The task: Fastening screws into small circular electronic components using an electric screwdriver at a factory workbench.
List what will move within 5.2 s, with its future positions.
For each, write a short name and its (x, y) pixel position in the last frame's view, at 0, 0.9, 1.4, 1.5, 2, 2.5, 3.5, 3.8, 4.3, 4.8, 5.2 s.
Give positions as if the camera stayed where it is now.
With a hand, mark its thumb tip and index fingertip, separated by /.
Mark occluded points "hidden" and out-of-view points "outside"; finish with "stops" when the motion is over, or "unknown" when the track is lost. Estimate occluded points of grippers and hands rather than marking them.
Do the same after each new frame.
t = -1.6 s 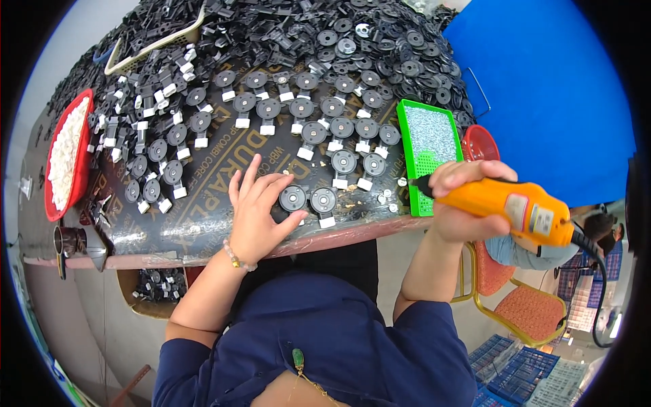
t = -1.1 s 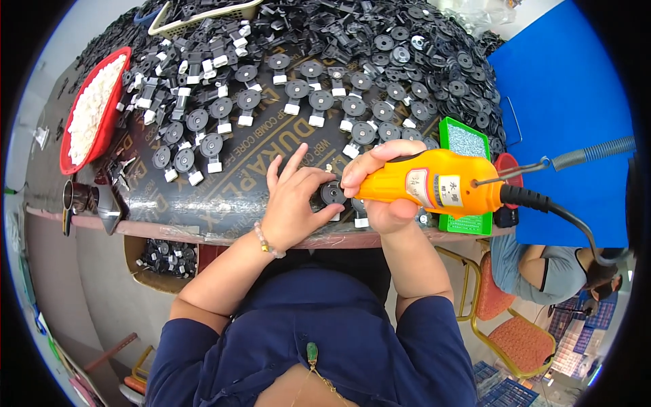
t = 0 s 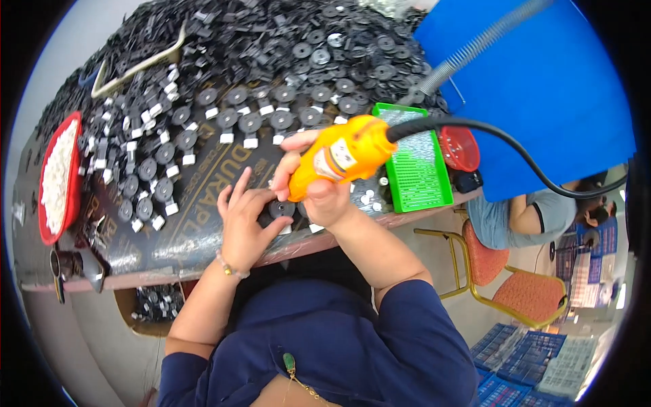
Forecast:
orange electric screwdriver: (341, 155) (470, 161) (391, 191) (364, 186) (340, 190) (437, 179) (461, 179) (475, 192) (480, 152) (474, 144) (475, 145)
black round component with white tab: (164, 190) (164, 190) (164, 190) (164, 190) (164, 190) (164, 190) (164, 190) (188, 194) (228, 201) (272, 207) (283, 208)
left hand: (290, 217)/(278, 194) (278, 217)/(268, 185) (285, 219)/(274, 190) (286, 220)/(277, 191) (288, 218)/(280, 194) (294, 223)/(281, 192) (147, 268)/(124, 253) (212, 213)/(172, 182) (300, 241)/(270, 189) (274, 223)/(269, 192) (288, 227)/(279, 194)
right hand: (321, 192)/(290, 144) (463, 171)/(447, 139) (382, 236)/(333, 164) (353, 233)/(308, 166) (317, 228)/(291, 179) (461, 217)/(401, 140) (474, 195)/(447, 145) (483, 209)/(461, 155) (476, 150)/(467, 131) (471, 141)/(461, 127) (472, 141)/(462, 128)

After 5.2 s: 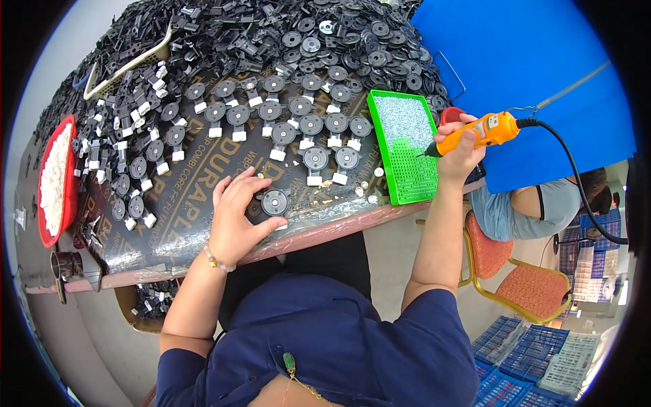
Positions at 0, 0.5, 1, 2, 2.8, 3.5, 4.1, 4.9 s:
orange electric screwdriver: (476, 134) (484, 137) (369, 151) (462, 124) (484, 135) (333, 158) (326, 166) (476, 141)
right hand: (473, 130)/(462, 117) (482, 134)/(469, 115) (372, 183)/(323, 128) (453, 126)/(439, 104) (479, 128)/(467, 113) (327, 194)/(288, 142) (305, 202)/(277, 150) (474, 140)/(462, 124)

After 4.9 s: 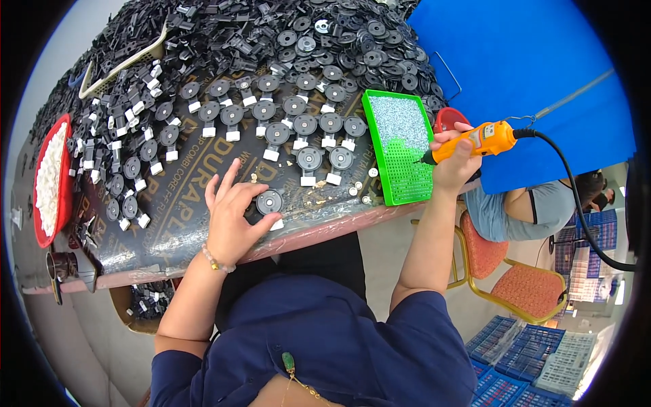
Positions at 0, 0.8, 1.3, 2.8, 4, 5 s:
orange electric screwdriver: (472, 142) (385, 185) (360, 187) (476, 170) (450, 186) (405, 147)
black round component with white tab: (269, 202) (272, 203) (275, 202) (290, 207) stops
black round component with white tab: (129, 208) (129, 208) (129, 208) (160, 216) (259, 204) (257, 204)
left hand: (275, 217)/(264, 191) (278, 219)/(274, 193) (279, 218)/(274, 208) (172, 223)/(163, 208) (265, 217)/(255, 189) (269, 218)/(258, 191)
right hand: (470, 142)/(458, 126) (399, 238)/(333, 155) (369, 231)/(308, 159) (486, 185)/(460, 133) (465, 230)/(417, 141) (414, 175)/(358, 113)

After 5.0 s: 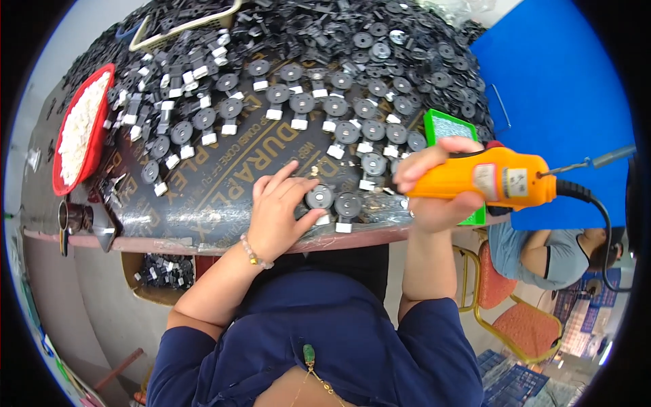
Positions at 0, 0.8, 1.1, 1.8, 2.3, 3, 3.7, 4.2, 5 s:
orange electric screwdriver: (480, 178) (521, 194) (523, 195) (408, 172) (391, 168) (525, 189) (520, 197) (524, 243) (401, 196)
black round component with white tab: (319, 197) (337, 201) (336, 202) (310, 203) (307, 202) (333, 202) (337, 201) (331, 202) (313, 201)
right hand: (485, 204)/(441, 135) (520, 191)/(511, 174) (525, 196)/(516, 174) (396, 207)/(357, 140) (368, 204)/(337, 153) (523, 186)/(515, 169) (520, 196)/(513, 176) (525, 276)/(517, 201) (372, 231)/(345, 174)

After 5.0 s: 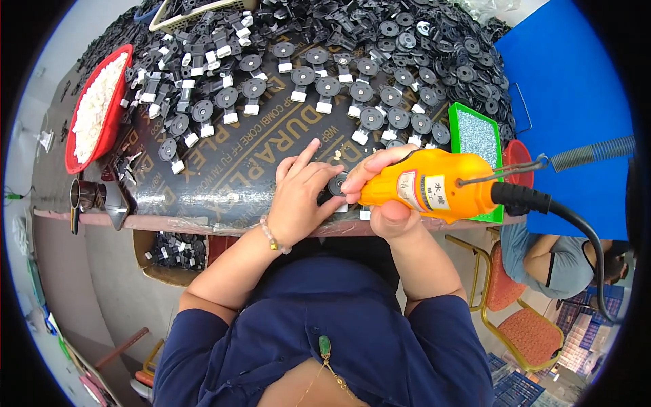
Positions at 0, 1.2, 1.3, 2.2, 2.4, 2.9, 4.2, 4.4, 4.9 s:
orange electric screwdriver: (427, 185) (531, 206) (531, 205) (543, 196) (539, 190) (538, 191) (444, 168) (440, 162) (542, 180)
black round component with white tab: (168, 150) (168, 150) (168, 150) (341, 176) (344, 177) (345, 178) (350, 180) stops
left hand: (338, 200)/(342, 171) (141, 233)/(125, 221) (146, 223)/(130, 211) (336, 194)/(339, 162) (341, 194)/(347, 162) (341, 196)/(346, 160) (348, 197)/(351, 166) stops
right hand: (399, 217)/(371, 159) (540, 225)/(528, 173) (539, 224)/(526, 170) (544, 196)/(538, 174) (538, 188)/(532, 169) (537, 192)/(531, 169) (427, 193)/(395, 136) (414, 189)/(386, 138) (539, 179)/(531, 158)

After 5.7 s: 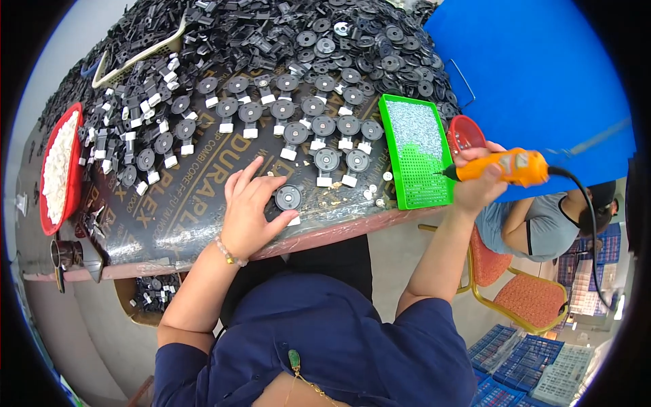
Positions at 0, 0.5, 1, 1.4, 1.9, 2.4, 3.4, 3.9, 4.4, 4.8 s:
orange electric screwdriver: (500, 167) (382, 170) (361, 154) (339, 166) (474, 139) (450, 147) (376, 174) (352, 193) (482, 208) (491, 206)
black round component with white tab: (287, 197) (291, 200) (293, 197) (291, 199) (288, 197) (287, 198) (293, 199) (291, 198) (202, 194) hidden
left hand: (292, 214)/(284, 181) (285, 204)/(284, 188) (295, 209)/(284, 184) (297, 213)/(286, 189) (293, 212)/(280, 188) (292, 211)/(279, 186) (297, 214)/(289, 186) (295, 212)/(288, 187) (219, 202)/(200, 165) (239, 147)/(224, 112)
right hand: (499, 168)/(487, 142) (394, 211)/(332, 141) (362, 187)/(320, 133) (313, 196)/(293, 153) (466, 141)/(453, 116) unknown

